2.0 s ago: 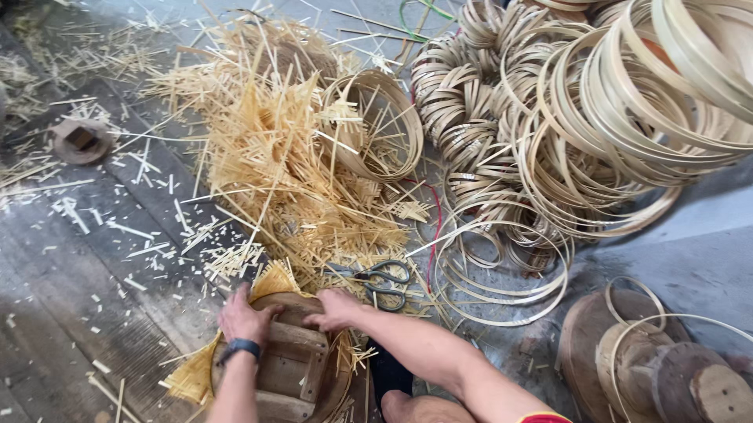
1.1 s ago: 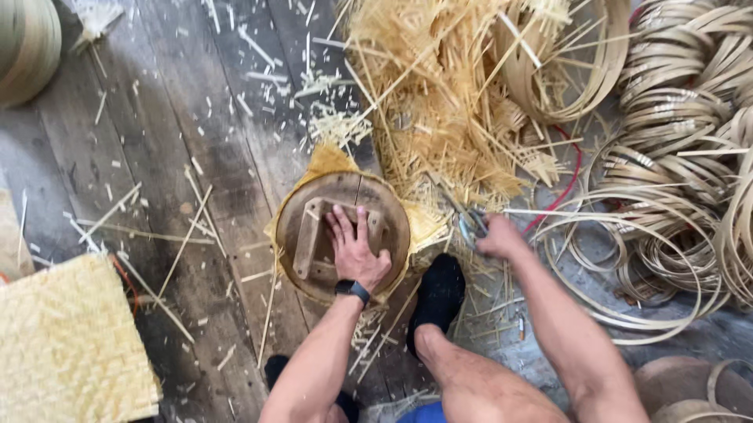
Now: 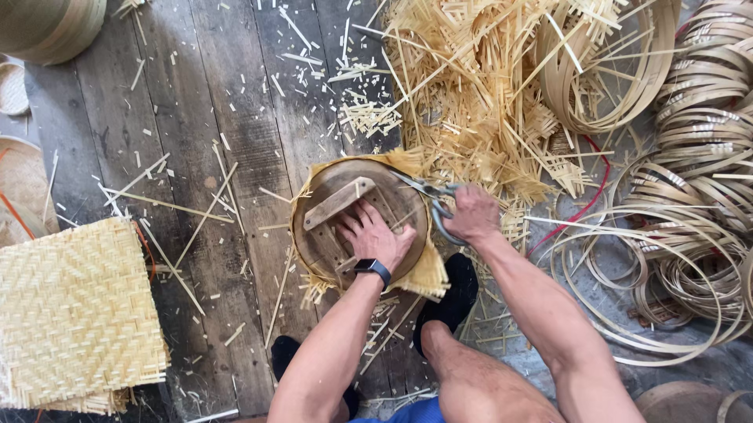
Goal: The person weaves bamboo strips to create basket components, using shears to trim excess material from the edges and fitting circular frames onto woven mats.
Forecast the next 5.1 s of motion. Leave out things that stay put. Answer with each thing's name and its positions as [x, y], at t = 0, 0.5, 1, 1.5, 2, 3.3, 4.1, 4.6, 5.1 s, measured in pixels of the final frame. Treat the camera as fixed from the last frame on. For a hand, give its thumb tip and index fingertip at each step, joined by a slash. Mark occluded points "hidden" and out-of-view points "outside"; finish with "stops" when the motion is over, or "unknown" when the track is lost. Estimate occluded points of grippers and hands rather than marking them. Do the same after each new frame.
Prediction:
metal shears: [433, 197] [442, 194] [450, 197] [453, 199] [447, 197] [419, 182] [441, 201] [440, 200] [452, 201]
left hand: [410, 227]/[358, 199] [404, 249]/[372, 202] [386, 270]/[380, 213] [370, 281]/[386, 226] [377, 263]/[379, 228] [390, 264]/[388, 210] [414, 239]/[371, 203] [412, 240]/[369, 203] [408, 258]/[382, 208]
right hand: [440, 204]/[461, 198] [456, 203]/[474, 203] [466, 200]/[472, 191] [469, 197]/[482, 201] [470, 197]/[476, 200] [437, 193]/[453, 177] [457, 213]/[469, 208] [454, 210]/[472, 211] [470, 202]/[486, 196]

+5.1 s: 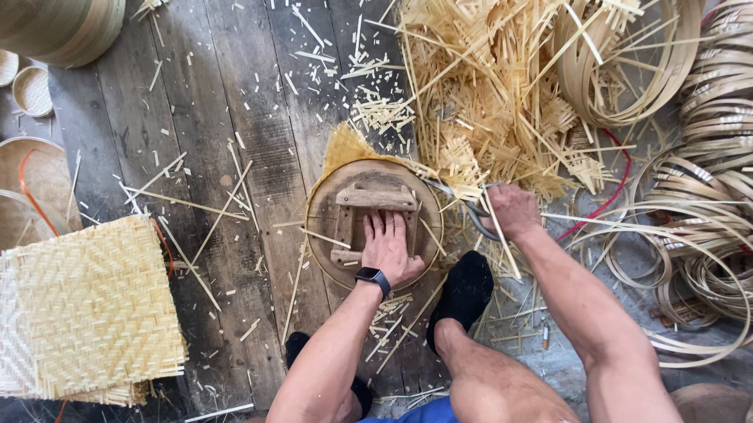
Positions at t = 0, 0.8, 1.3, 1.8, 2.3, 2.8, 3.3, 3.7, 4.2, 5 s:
metal shears: [464, 202] [439, 190] [436, 193] [437, 192] [426, 179] [426, 181] [497, 167] [530, 247] [505, 147] [505, 189]
fan-shaped woven bamboo offcut: hidden hidden hidden [420, 164] [430, 204] [443, 220] [451, 215] [456, 185] stops
left hand: [418, 259]/[392, 210] [398, 281]/[396, 222] [385, 287]/[397, 234] [422, 233]/[371, 196] [412, 255]/[384, 201] [400, 269]/[393, 210] [394, 272]/[397, 215] [398, 265]/[397, 214] [399, 246]/[392, 213] [419, 175]/[407, 170]
right hand: [482, 203]/[499, 197] [462, 193]/[472, 192] [454, 196]/[471, 190] [449, 203]/[469, 191] [458, 195]/[468, 183] [453, 186]/[464, 175] [495, 179]/[508, 186] [524, 267]/[538, 264] [503, 164]/[523, 173] [431, 231]/[433, 235]

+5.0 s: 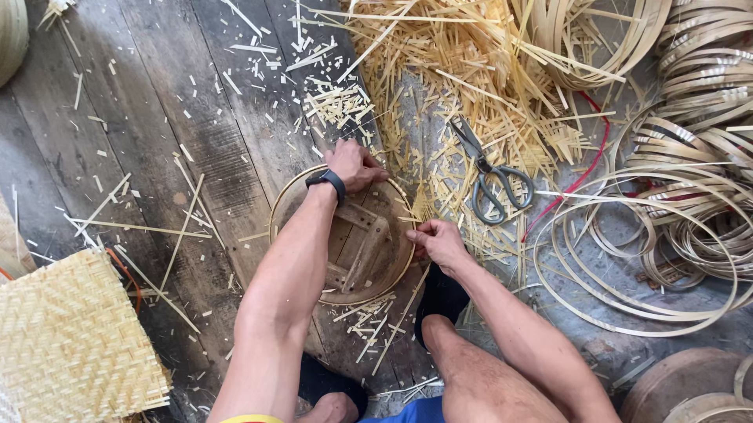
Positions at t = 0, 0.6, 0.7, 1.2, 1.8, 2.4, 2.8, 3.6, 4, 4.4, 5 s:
round wooden mold with square handle: [346, 236] [346, 236] [339, 232] [341, 230] [344, 211] [302, 223] [378, 277] [354, 279] [263, 282] [210, 300] [210, 300]
round woven bamboo tray with rim: [344, 235] [338, 235] [333, 235] [329, 239] [336, 222] [305, 244] [285, 224] [44, 111] stops
square woven bamboo mat: [68, 347] [68, 347] [68, 347] [68, 347] [68, 347] [68, 347] [68, 347] [68, 347] [52, 362] [30, 364] [308, 225]
left hand: [389, 176]/[377, 171] [283, 196]/[280, 196] [283, 196]/[278, 197] [281, 256]/[284, 263] [327, 274]/[325, 277] [290, 268]/[274, 263] [242, 267]/[243, 240] [258, 185]/[232, 177] [148, 343]/[100, 355] [43, 375]/[43, 372] [292, 322]/[291, 302]
right hand: [410, 232]/[413, 235] [432, 224]/[434, 213] [407, 240]/[411, 229] [402, 243]/[405, 232] [411, 228]/[416, 227] [336, 223]/[340, 200] [437, 235]/[404, 224] [440, 233]/[408, 216] [406, 212]/[380, 202] [384, 250]/[385, 247] [422, 205]/[399, 211]

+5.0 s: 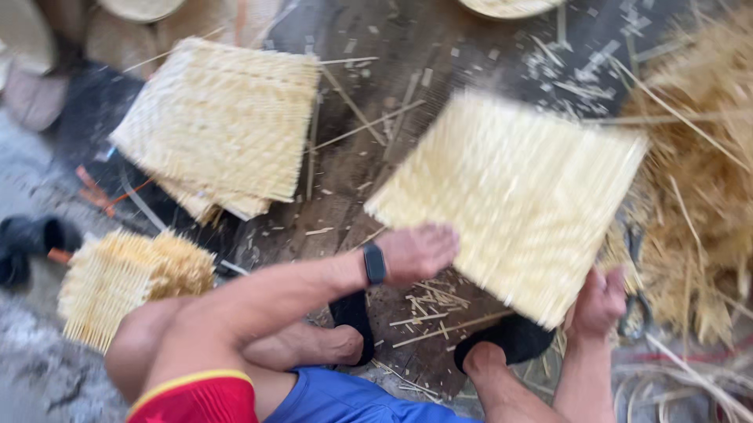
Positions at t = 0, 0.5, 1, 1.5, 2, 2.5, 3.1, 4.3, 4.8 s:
square woven bamboo mat: [512, 202] [500, 220] [521, 214] [505, 204] [488, 209] [488, 209] [490, 210] [513, 211] [513, 211]
single thin bamboo hoop: hidden hidden hidden hidden hidden hidden hidden [623, 325] [588, 327]
left hand: [439, 256]/[457, 242] [435, 199]/[428, 191] [446, 209]/[439, 211] [443, 189]/[430, 183] [438, 197]/[428, 182] [434, 196]/[422, 180] [436, 196]/[425, 181] [570, 196]/[572, 222] [556, 199]/[521, 221]
right hand: [603, 264]/[570, 252] [560, 260]/[580, 256] [486, 252]/[506, 220] [486, 247]/[505, 215] [531, 254]/[551, 231] outside outside outside outside/[704, 318]

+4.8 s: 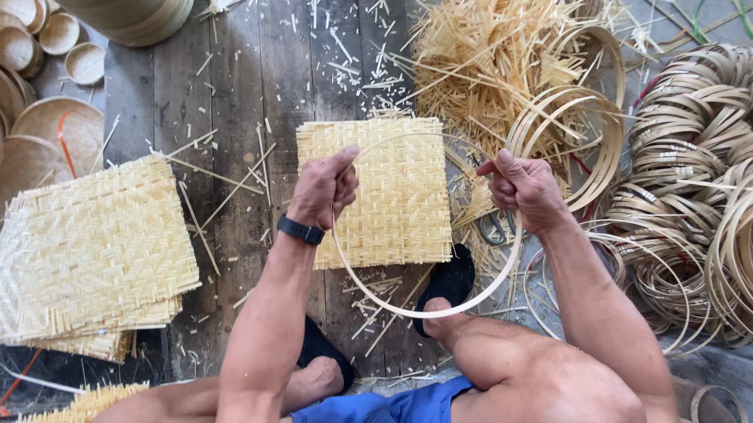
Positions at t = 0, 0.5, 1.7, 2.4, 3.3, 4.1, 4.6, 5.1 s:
single thin bamboo hoop: [426, 223] [422, 214] [383, 147] [364, 186] [367, 189] [366, 193] [368, 197] [378, 194]
left hand: [351, 149]/[340, 178] [343, 144]/[345, 165] [275, 168]/[296, 176] [301, 204]/[296, 196] [305, 199]/[299, 188] [304, 203]/[301, 200] [308, 206]/[304, 204] [368, 141]/[360, 120]
right hand: [501, 152]/[481, 174] [519, 157]/[507, 187] [484, 143]/[471, 139] [427, 181]/[429, 169] [432, 185]/[437, 181] [431, 187]/[436, 183] [437, 194]/[439, 187] [351, 257]/[349, 210]

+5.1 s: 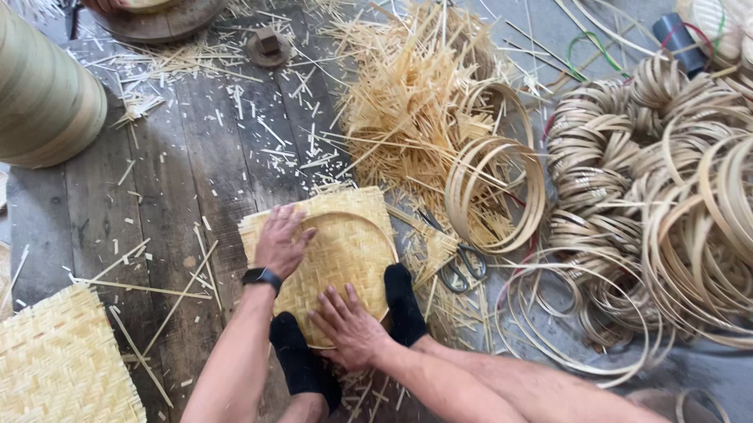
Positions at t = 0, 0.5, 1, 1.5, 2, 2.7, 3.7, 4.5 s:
square woven bamboo mat: [327, 268] [322, 275] [324, 283] [322, 284] [325, 283] [329, 282] [331, 277] [334, 291]
left hand: [312, 228]/[301, 208] [305, 220]/[305, 214] [311, 212]/[300, 230] [311, 209]/[307, 222] [301, 209]/[304, 222] [259, 247]/[269, 269] [240, 302]/[243, 310] [236, 289]/[264, 287]
right hand: [318, 356]/[307, 306] [316, 310]/[304, 294] [326, 214]/[330, 223] [356, 214]/[362, 244] [353, 214]/[366, 228] [265, 234]/[300, 238] [407, 276]/[409, 270] [397, 252]/[375, 256]

